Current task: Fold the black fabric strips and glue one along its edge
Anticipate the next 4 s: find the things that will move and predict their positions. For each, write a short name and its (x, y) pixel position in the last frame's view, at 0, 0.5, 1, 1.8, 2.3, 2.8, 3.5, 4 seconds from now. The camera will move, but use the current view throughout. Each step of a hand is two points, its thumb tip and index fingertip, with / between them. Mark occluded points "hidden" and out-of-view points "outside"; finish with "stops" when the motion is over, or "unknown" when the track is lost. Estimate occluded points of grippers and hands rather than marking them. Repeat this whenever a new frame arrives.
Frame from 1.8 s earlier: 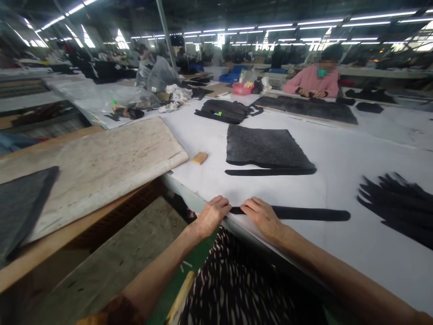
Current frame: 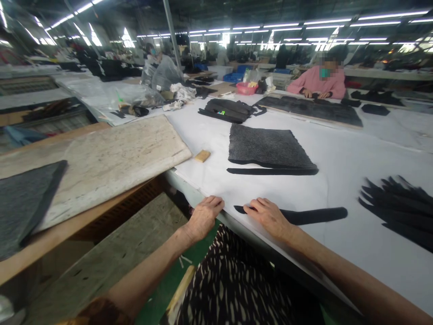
black fabric strip: (292, 218) (273, 212) (249, 213) (257, 214) (250, 219) (236, 223) (242, 221) (228, 231)
left hand: (210, 213)/(224, 208) (213, 204)/(215, 217) (220, 214)/(219, 224) (212, 218)/(209, 228) (209, 224)/(207, 232) unknown
right hand: (253, 211)/(245, 210) (234, 214)/(229, 215) (243, 216)/(229, 218) (254, 213)/(249, 218) (264, 214)/(257, 218) (241, 218)/(242, 225) (263, 210)/(259, 215) (245, 220)/(249, 225)

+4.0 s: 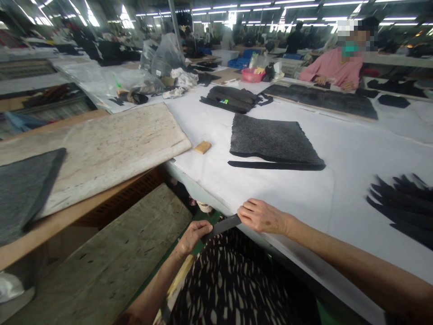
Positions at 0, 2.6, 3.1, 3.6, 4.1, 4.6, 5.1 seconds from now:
black fabric strip: (227, 224) (278, 182) outside hidden hidden hidden hidden
black fabric strip: (275, 165) (275, 165) (275, 165) (275, 165) (270, 161) (270, 184) (275, 178)
right hand: (244, 215)/(248, 220) (333, 171)/(339, 177) outside (356, 181)/(351, 185) (251, 170)/(245, 166) (251, 202)/(245, 201) (281, 184)/(270, 182)

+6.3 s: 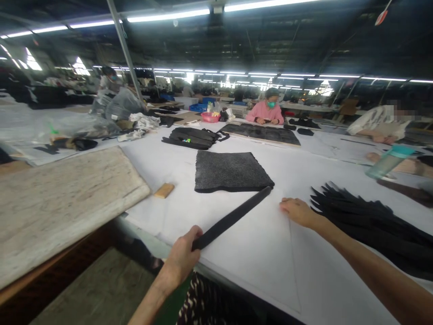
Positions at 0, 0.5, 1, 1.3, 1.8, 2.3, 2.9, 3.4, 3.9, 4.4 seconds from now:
black fabric strip: (234, 217) (227, 228) (219, 240) (215, 247) (219, 249) (240, 237) (242, 231) (242, 237) (187, 248) (187, 248)
right hand: (291, 209)/(286, 215) (272, 198)/(260, 197) unknown

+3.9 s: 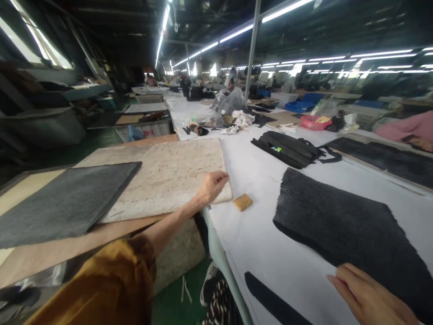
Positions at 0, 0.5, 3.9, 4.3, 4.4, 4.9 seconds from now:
amber glue bottle with green nozzle: hidden hidden (219, 160) (271, 186) (288, 195) (346, 262)
left hand: (226, 177)/(228, 180) (176, 150)/(176, 151) (209, 140)/(208, 145) (253, 163)/(252, 154) (252, 162)/(250, 153) (255, 280)/(265, 281)

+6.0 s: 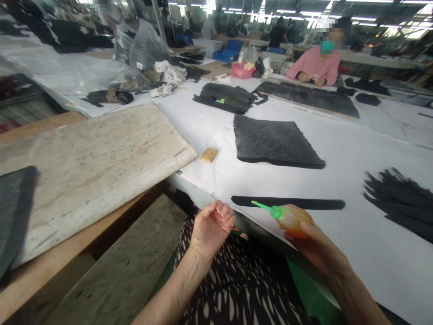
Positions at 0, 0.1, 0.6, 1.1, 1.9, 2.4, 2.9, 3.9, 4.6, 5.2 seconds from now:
amber glue bottle with green nozzle: (294, 220) (291, 219) (279, 216) (269, 216) (270, 216) (286, 208) (290, 214) (285, 223) (290, 197) (285, 203)
left hand: (221, 205)/(219, 217) (228, 210)/(229, 220) (241, 222)/(239, 209) (239, 224)/(237, 207) (239, 220)/(237, 205) (240, 218)/(237, 206) (239, 219)/(239, 207) (279, 227)/(278, 216) (253, 231)/(251, 211) (241, 222)/(240, 206)
right hand: (298, 220)/(289, 208) (296, 223)/(290, 207) (276, 226)/(287, 205) (268, 228)/(277, 206) (269, 227)/(275, 208) (289, 210)/(291, 199) (302, 212)/(290, 207) (291, 227)/(287, 210) (306, 189)/(293, 190) (291, 200)/(287, 195)

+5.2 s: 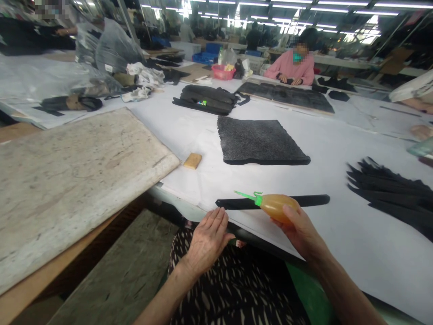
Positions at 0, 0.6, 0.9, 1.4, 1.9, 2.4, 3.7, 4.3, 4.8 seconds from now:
amber glue bottle with green nozzle: (277, 207) (260, 205) (258, 204) (256, 205) (255, 205) (270, 201) (255, 208) (270, 210) (280, 210)
left hand: (233, 233)/(231, 215) (230, 230)/(228, 212) (229, 229)/(228, 212) (229, 228)/(226, 213) (229, 226)/(226, 212) stops
right hand: (283, 203)/(278, 197) (256, 208)/(267, 190) (253, 207)/(264, 190) (251, 208)/(263, 190) (250, 209)/(261, 191) (268, 203)/(278, 190) (250, 213)/(259, 194) (262, 214)/(274, 197) (273, 212)/(285, 199)

